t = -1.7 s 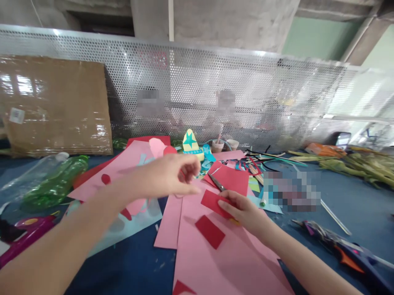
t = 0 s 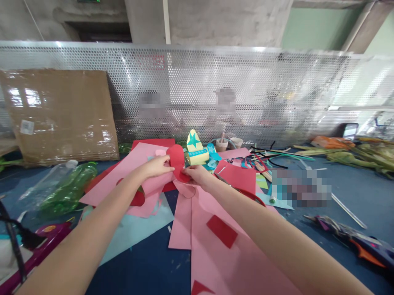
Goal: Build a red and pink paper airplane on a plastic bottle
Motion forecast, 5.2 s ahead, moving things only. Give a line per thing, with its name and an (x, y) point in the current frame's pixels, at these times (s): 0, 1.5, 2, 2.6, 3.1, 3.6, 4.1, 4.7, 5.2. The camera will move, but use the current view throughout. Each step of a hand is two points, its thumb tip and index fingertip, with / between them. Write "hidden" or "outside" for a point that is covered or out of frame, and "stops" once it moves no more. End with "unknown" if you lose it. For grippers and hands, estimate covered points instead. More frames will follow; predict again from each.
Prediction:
pink and red bottle airplane: (155, 180) hidden (163, 183) (181, 203) (180, 211) stops
blue hot glue gun: (363, 246) (372, 243) (336, 238) (257, 225) (247, 229) (251, 232) (246, 232) (244, 233) (251, 233)
rounded red paper fin: (185, 172) (219, 200) (219, 200) hidden hidden hidden hidden hidden hidden
right hand: (180, 171)/(183, 172) (351, 242)/(381, 262) unknown

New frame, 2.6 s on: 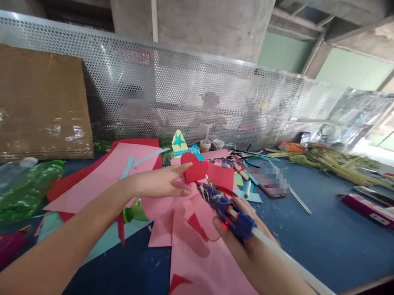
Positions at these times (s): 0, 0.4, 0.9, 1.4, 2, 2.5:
blue hot glue gun: (229, 213) (221, 217) (224, 220) (221, 221) (219, 223) (225, 222)
left hand: (191, 193)/(196, 177) (192, 197)/(200, 181) (195, 199)/(200, 182) (192, 197)/(200, 186) (190, 197)/(197, 187) (191, 198)/(197, 187)
right hand: (218, 217)/(218, 209) (215, 226)/(217, 209) (219, 223)/(223, 228) (219, 222)/(222, 229) (217, 229)/(221, 229) (225, 225)/(225, 229)

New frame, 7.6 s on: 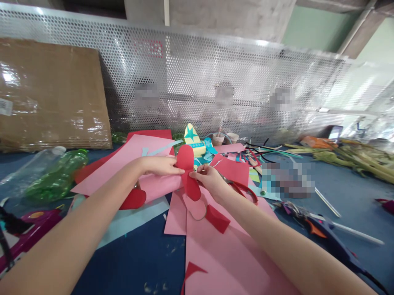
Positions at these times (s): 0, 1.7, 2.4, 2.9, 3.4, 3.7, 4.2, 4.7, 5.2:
pink and red bottle airplane: (160, 185) (159, 186) (158, 184) (179, 156) (196, 154) (203, 151) (199, 152) (204, 149) (202, 156)
rounded red paper fin: (190, 175) (190, 170) (184, 161) (188, 135) (201, 123) (221, 122) (209, 117) (218, 117) (219, 126)
left hand: (186, 172)/(183, 171) (183, 177)/(190, 166) (173, 177)/(185, 155) (181, 143)/(172, 133) (189, 138)/(180, 132) (175, 133)/(170, 141) (167, 124)/(171, 133) (170, 133)/(171, 146) (196, 155)/(191, 152)
right hand: (186, 173)/(198, 171) (195, 171)/(198, 171) (200, 171)/(200, 168) (196, 164)/(198, 168) (208, 155)/(204, 163) (215, 156)/(207, 162) (214, 155)/(206, 160) (207, 153)/(201, 157) (200, 160)/(198, 161)

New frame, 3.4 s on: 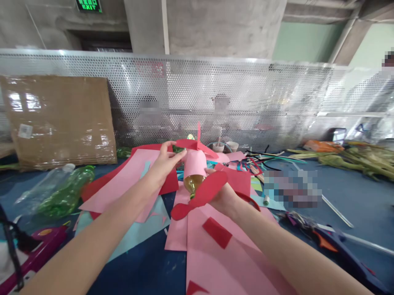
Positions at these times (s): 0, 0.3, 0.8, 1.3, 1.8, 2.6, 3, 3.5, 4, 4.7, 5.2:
scissors with yellow and red handles: (246, 201) (246, 201) (246, 201) (246, 201) (246, 201) (246, 201) (246, 201) (246, 201) (237, 202) (247, 188) (257, 185)
pink and red bottle airplane: (195, 166) (201, 163) (198, 164) (203, 161) (201, 168) (174, 170) (168, 169) (168, 171) (171, 171) stops
rounded red paper fin: (199, 136) (217, 134) (206, 130) (214, 130) (216, 138) (187, 151) (187, 155) (188, 158) (188, 158) (191, 157) (191, 157)
small red rectangular paper scrap: (217, 232) (217, 232) (217, 232) (217, 232) (217, 232) (213, 227) (200, 212) (203, 210) stops
left hand: (187, 152)/(179, 146) (175, 147)/(170, 155) (167, 140)/(171, 147) (170, 147)/(172, 159) (194, 167)/(190, 164) (169, 176)/(166, 168) (162, 172)/(163, 163) (167, 179)/(166, 160) (169, 174)/(167, 166) (215, 196)/(220, 191) (218, 193)/(218, 184)
right hand: (207, 167)/(203, 174) (214, 167)/(206, 173) (212, 167)/(204, 172) (205, 165)/(200, 169) (198, 173)/(198, 173) (217, 232)/(204, 225) (207, 201)/(196, 202) (231, 183)/(229, 183) (227, 195)/(236, 193) (232, 184)/(241, 185) (244, 180)/(250, 177)

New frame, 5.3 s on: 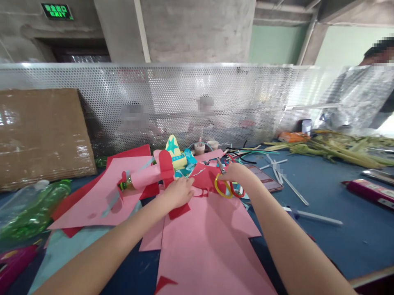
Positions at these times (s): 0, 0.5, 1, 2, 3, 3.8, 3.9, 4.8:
scissors with yellow and red handles: (225, 181) (225, 181) (223, 182) (218, 185) stops
red paper sheet: (204, 178) (204, 176) (198, 181) (194, 221) (194, 216) (192, 215) stops
left hand: (195, 193)/(195, 185) (197, 189)/(197, 182) (181, 189)/(186, 188) (174, 242)/(180, 246) (182, 224)/(181, 221) (180, 224)/(185, 228) (180, 224)/(185, 229) (178, 229)/(182, 231)
right hand: (219, 178)/(226, 174) (218, 177)/(224, 175) (218, 177)/(223, 174) (213, 246)/(215, 241) (226, 219)/(223, 213) (223, 219)/(225, 220) stops

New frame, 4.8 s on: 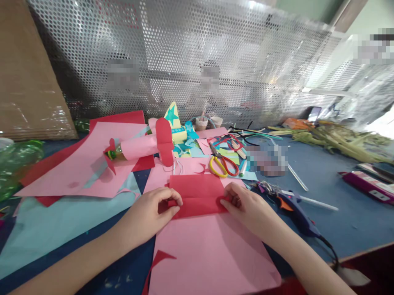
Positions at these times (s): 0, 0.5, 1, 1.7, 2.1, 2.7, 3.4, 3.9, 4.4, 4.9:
left hand: (175, 206)/(179, 208) (179, 209)/(179, 210) (176, 209)/(179, 206) (176, 209)/(178, 207) (177, 206)/(179, 208) (174, 206)/(187, 208) (186, 222)/(195, 225) (185, 229)/(195, 228) (184, 227)/(197, 225) (179, 227)/(177, 239)
right hand: (225, 200)/(227, 201) (224, 203)/(226, 204) (225, 203)/(221, 202) (222, 201)/(227, 204) (221, 202)/(226, 203) (223, 202)/(224, 204) (224, 202)/(224, 207) (226, 201)/(218, 201) (210, 227)/(204, 225) (237, 222)/(226, 224)

